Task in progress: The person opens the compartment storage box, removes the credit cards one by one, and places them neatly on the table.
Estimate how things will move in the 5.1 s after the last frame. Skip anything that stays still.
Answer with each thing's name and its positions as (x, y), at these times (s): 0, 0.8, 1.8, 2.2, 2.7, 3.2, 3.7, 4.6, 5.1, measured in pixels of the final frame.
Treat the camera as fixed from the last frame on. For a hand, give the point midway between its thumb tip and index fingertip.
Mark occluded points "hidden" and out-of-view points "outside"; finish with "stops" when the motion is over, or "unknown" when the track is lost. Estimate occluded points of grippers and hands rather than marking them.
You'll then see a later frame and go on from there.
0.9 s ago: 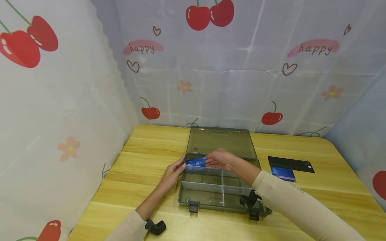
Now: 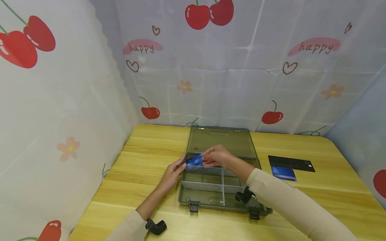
blue VIP card: (195, 161) (196, 161) (198, 156) (200, 155) (206, 155) (213, 156) (218, 159) (234, 160) (246, 161)
right hand: (203, 157) (203, 157) (209, 152) (212, 150) (218, 150) (224, 152) (229, 155) (245, 156) (257, 157)

